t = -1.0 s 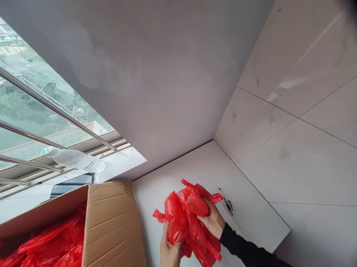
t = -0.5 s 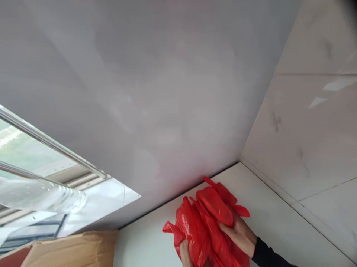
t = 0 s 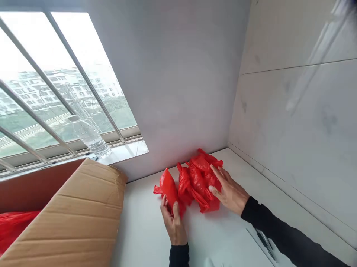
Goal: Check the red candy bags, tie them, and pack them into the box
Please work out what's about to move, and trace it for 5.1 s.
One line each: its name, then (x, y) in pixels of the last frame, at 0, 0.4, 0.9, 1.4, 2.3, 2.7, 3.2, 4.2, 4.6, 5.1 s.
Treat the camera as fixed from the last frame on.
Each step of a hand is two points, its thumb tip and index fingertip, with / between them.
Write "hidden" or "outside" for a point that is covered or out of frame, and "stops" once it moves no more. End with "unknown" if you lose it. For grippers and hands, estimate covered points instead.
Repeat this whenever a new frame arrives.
bunch of red candy bags: (201, 180) (211, 190) stops
single red candy bag: (168, 190) outside outside outside outside outside outside outside hidden outside
white notepad: (240, 251) outside outside outside outside stops
left hand: (175, 207)/(166, 198) outside outside outside outside outside outside outside unknown
right hand: (213, 189)/(213, 169) outside outside outside outside outside outside outside unknown

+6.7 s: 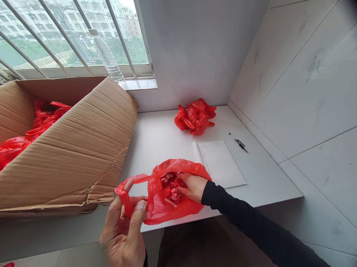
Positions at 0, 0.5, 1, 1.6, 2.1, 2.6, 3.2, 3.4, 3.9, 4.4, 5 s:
single red candy bag: (174, 193) (172, 195) (173, 183) (181, 191) (182, 191) (182, 192) (182, 187) (182, 189) (179, 189) (180, 190) (173, 189)
red patterned candy packet: (176, 191) (176, 180) (185, 174) (181, 174) (179, 172) (180, 174) (169, 169) (172, 170) (172, 176) (174, 175) (167, 182)
left hand: (142, 201)/(127, 185) (142, 201)/(123, 181) (176, 182)/(155, 159) (178, 182)/(158, 160) (169, 178)/(170, 180) (168, 183)/(170, 190) (170, 176)/(171, 166) (168, 179)/(173, 171) (163, 179)/(162, 180) (160, 179)/(160, 179) (137, 192)/(132, 172)
right hand: (178, 189)/(177, 187) (175, 179)/(171, 176) (181, 166)/(175, 183) (181, 172)/(178, 171) (182, 176)/(178, 166) (185, 169)/(177, 169) (184, 168)/(177, 161) (184, 167)/(180, 163) (185, 167)/(181, 169) (186, 165)/(181, 163) (175, 184)/(169, 181)

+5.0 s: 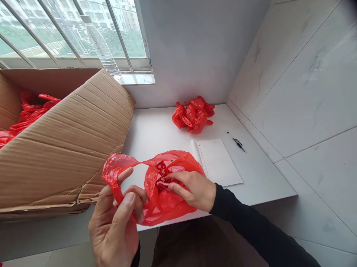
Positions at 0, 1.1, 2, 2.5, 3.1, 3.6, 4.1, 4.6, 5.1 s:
pink candy packet: hidden hidden hidden hidden (164, 166) (174, 168) (173, 168) (179, 170) (177, 175)
left hand: (131, 192)/(127, 171) (127, 192)/(123, 171) (130, 191)/(125, 170) (135, 189)/(128, 167) (135, 190)/(129, 169) (137, 193)/(129, 169) (138, 189)/(130, 167) (138, 187)/(132, 166) (135, 188)/(127, 168)
right hand: (172, 183)/(166, 180) (173, 179)/(171, 178) (166, 169)/(164, 167) (174, 166)/(176, 178) (171, 169)/(179, 179) (178, 174)/(179, 168) (180, 165)/(177, 168) (180, 158)/(176, 168) (179, 163)/(176, 170)

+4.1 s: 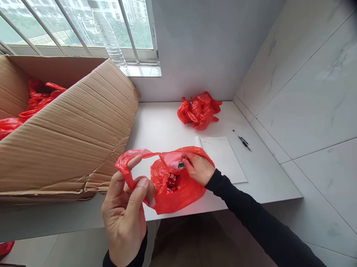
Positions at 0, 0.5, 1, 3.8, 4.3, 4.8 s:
single red candy bag: (177, 182) (177, 182) (178, 184) (218, 175) (219, 170) (211, 171)
pink candy packet: (177, 162) (184, 165) (182, 169) (227, 158) stops
left hand: (145, 180)/(137, 158) (145, 178)/(139, 157) (142, 179)/(134, 158) (175, 171)/(161, 151) (177, 165)/(161, 137) (171, 161)/(161, 136)
right hand: (185, 160)/(181, 162) (185, 152)/(181, 162) (185, 157)/(181, 164) (249, 158)/(248, 154) (245, 159)/(248, 161) (232, 156)/(232, 158)

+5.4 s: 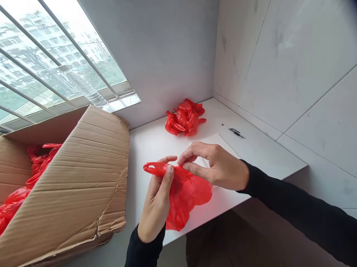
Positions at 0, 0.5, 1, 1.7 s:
single red candy bag: (183, 193) (178, 199) (171, 204) (186, 213)
left hand: (173, 167)/(174, 158) (175, 173)/(179, 178) (171, 180)/(176, 180) (176, 196)/(172, 168)
right hand: (186, 166)/(179, 164) (178, 200)/(169, 174) (178, 203)/(170, 193) (176, 182)/(177, 187)

